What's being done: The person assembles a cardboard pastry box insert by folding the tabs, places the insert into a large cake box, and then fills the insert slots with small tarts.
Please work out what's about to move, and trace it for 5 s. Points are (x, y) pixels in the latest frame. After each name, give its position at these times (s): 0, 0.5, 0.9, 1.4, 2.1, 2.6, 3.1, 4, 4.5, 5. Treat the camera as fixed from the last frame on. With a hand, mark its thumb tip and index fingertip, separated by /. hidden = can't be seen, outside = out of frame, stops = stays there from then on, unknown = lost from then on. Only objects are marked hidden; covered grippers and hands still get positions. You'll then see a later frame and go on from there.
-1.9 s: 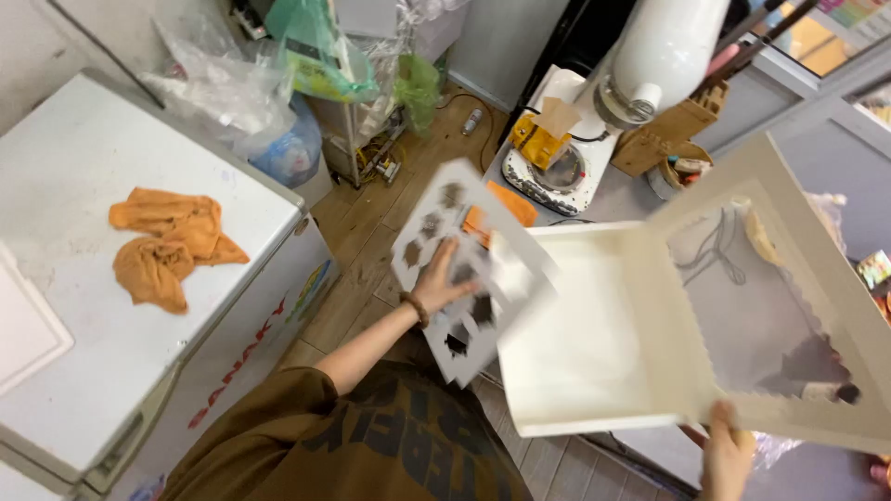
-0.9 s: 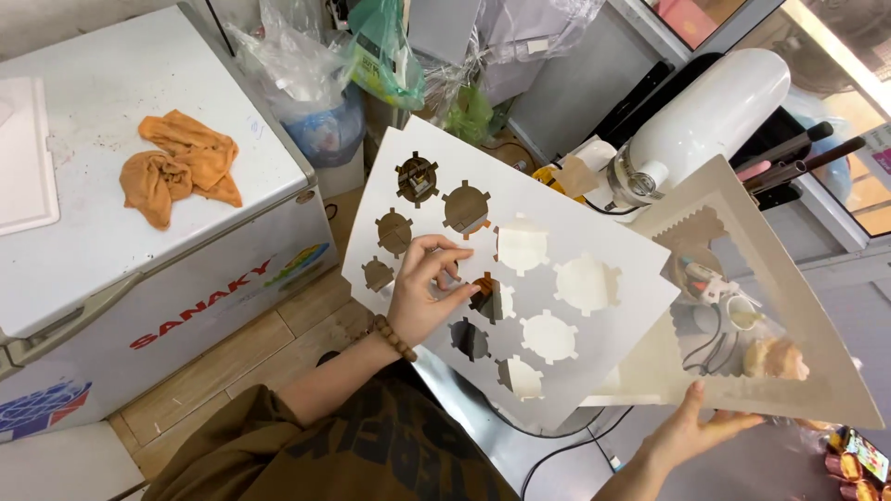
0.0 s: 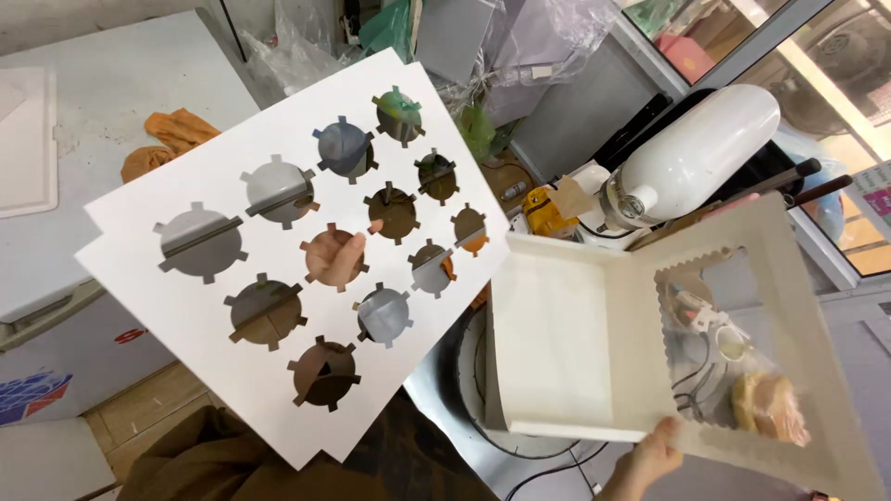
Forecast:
white cardboard insert with twelve holes: (327, 244) (384, 233) (442, 287) (483, 355) (483, 383) (485, 390) (484, 390) (494, 382) (497, 384) (532, 291)
white cake box with window lid: (640, 341) (584, 347) (628, 368) stops
left hand: (429, 243)/(417, 234) (399, 242)/(376, 261) (436, 314)/(401, 329) (493, 345)/(495, 334) (504, 330)/(523, 274) (520, 348)/(532, 294) (543, 346)/(578, 302) (518, 354)/(496, 322) (491, 335)/(483, 309) (481, 235)/(470, 163)
right hand: (676, 417)/(662, 415) (658, 377)/(677, 383) (631, 359)/(650, 335) (556, 314)/(581, 270) (525, 341)/(554, 287) (547, 342)/(580, 316) (551, 342)/(582, 320) (549, 365)/(559, 351) (559, 364)/(565, 353) (633, 342)/(617, 332)

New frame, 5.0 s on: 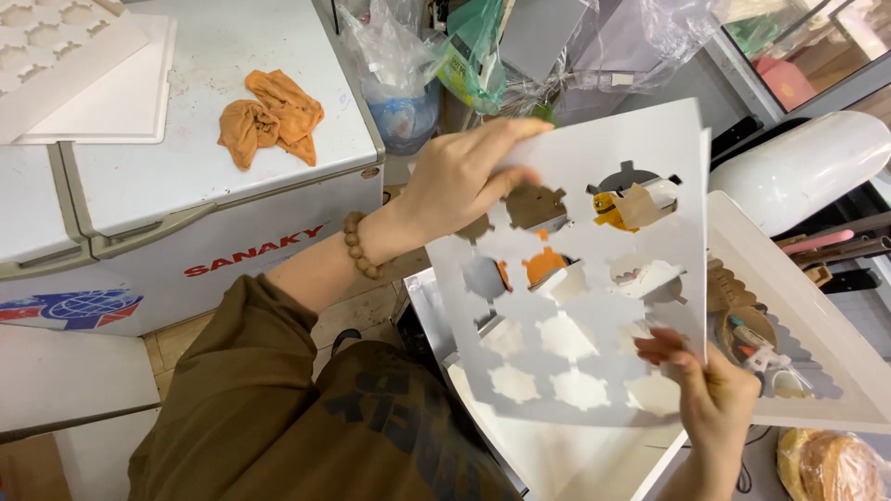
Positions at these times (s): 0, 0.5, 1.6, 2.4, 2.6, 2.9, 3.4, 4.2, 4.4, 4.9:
white cardboard insert with twelve holes: (578, 271) (519, 260) (370, 225) (288, 203) (271, 218) (295, 190) (287, 261) (309, 283) (334, 285) (321, 281)
left hand: (544, 199)/(547, 130) (643, 247)/(630, 256) (437, 226)/(470, 217) (263, 210)/(251, 175) (301, 219)/(303, 193) (228, 166)/(238, 153) (243, 174)/(247, 172) (297, 256)/(277, 226) (301, 263)/(296, 223) (326, 265)/(324, 226)
right hand: (669, 346)/(653, 337) (624, 348)/(642, 311) (466, 251)/(483, 240) (340, 213)/(331, 182) (327, 223)/(316, 195) (396, 178)/(401, 155) (383, 211)/(385, 202) (323, 276)/(349, 225) (323, 281)/(333, 226) (328, 267)/(349, 242)

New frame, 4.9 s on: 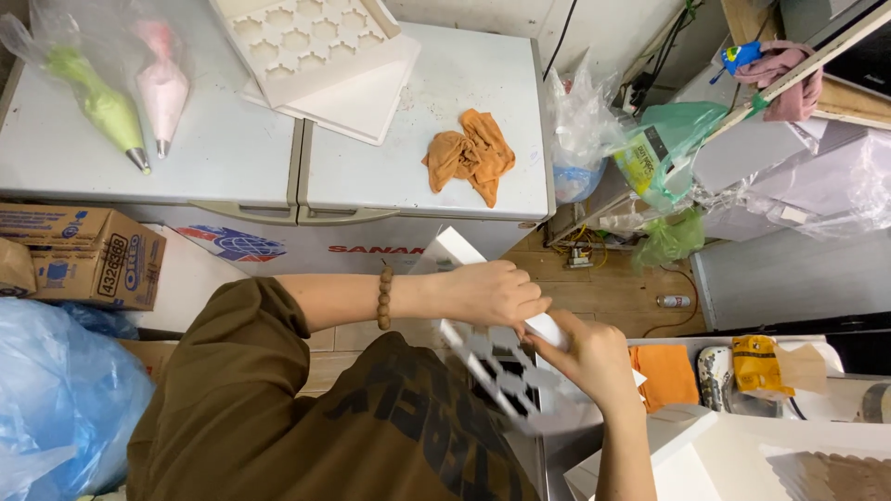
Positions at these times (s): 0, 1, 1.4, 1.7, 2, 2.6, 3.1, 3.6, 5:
white cardboard insert with twelve holes: (515, 348) (475, 275) (518, 299) (490, 302) (497, 312) (497, 312) (494, 278) (518, 302) outside
left hand: (522, 333)/(536, 299) (520, 315)/(509, 301) (523, 278)/(511, 271) (557, 330)/(616, 302) (566, 299)/(588, 292) (553, 310)/(552, 301) (542, 293)/(536, 291) (513, 276)/(502, 265) (644, 407)/(659, 423)
right hand: (528, 339)/(551, 322) (554, 334)/(563, 322) (598, 335)/(610, 314) (587, 318)/(611, 337) (566, 327)/(597, 333) (541, 328)/(581, 321) (547, 322)/(573, 316) (563, 338)/(574, 286) outside

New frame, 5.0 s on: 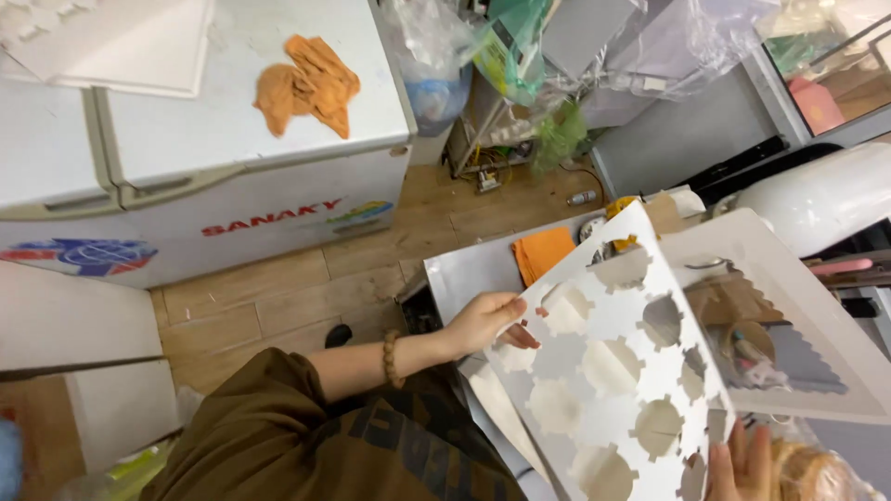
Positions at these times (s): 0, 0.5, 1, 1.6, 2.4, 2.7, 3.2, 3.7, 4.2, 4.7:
white cardboard insert with twelve holes: (613, 369) (617, 421) (627, 402) (604, 391) (595, 381) (589, 378) (593, 381) (600, 386) stops
white cake box with window lid: (689, 355) (657, 347) (663, 348) (642, 331) (642, 335) (631, 330) (632, 333) (642, 339) stops
left hand: (523, 300)/(543, 311) (531, 336)/(536, 286) (540, 354)/(545, 309) (538, 350)/(538, 304) (563, 455)/(569, 433) (541, 439)/(563, 425) (522, 423)/(568, 381) (530, 356)/(529, 332) (532, 359)/(526, 335) (533, 347)/(528, 327)
right hand: (720, 439)/(777, 425) (726, 471)/(751, 459) (727, 419)/(746, 401) (695, 415)/(719, 399) outside/(624, 436) (596, 486)/(609, 433) (583, 469)/(591, 411) (528, 373)/(537, 358) (526, 366)/(534, 366) (526, 362)/(530, 351)

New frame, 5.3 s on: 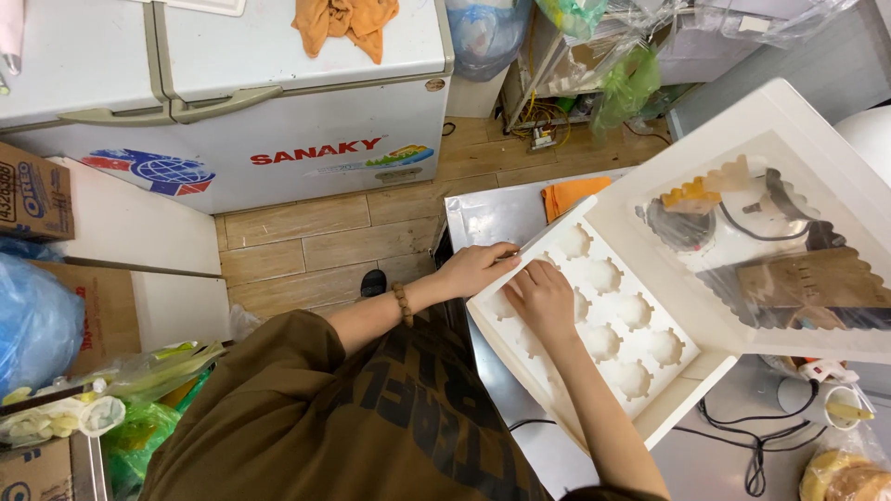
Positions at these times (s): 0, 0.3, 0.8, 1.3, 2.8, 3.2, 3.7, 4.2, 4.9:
left hand: (518, 261)/(517, 252) (521, 263)/(518, 253) (522, 260)/(519, 252) (523, 257)/(519, 251) (540, 301)/(547, 300) (543, 301)/(550, 297) (544, 296)/(534, 295) (523, 310)/(514, 307) (504, 337)/(510, 328)
right hand: (504, 290)/(512, 278) (481, 312)/(496, 304) (490, 321)/(501, 306) (507, 332)/(518, 308) (651, 404)/(695, 401) (645, 402)/(689, 399) (637, 400)/(684, 398) (623, 394)/(671, 394) (615, 398)/(662, 402)

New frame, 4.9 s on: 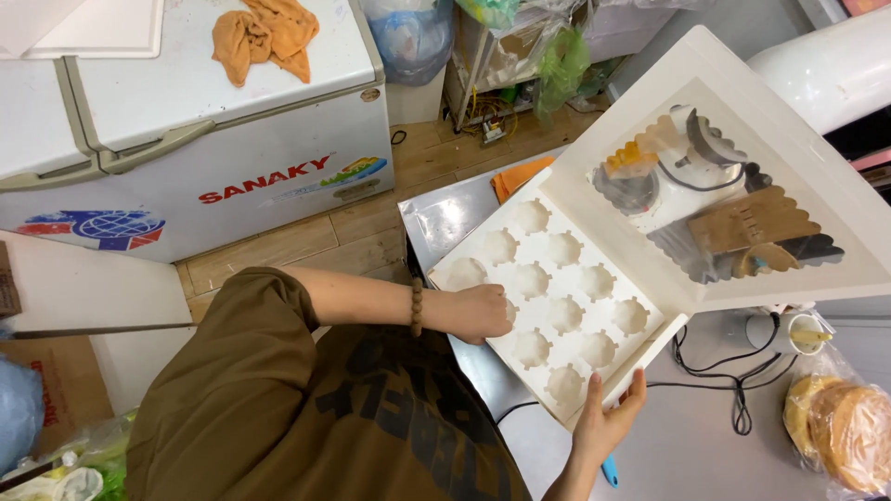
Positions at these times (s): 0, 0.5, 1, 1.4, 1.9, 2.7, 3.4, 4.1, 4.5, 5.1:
left hand: (480, 338)/(484, 328) (504, 336)/(510, 308) (516, 287)/(516, 285) (536, 308)/(538, 308) (532, 303)/(533, 303) (508, 324)/(510, 319) (524, 322)/(538, 309) (535, 320)/(537, 315) (537, 332)/(538, 321) (554, 334)/(566, 334)

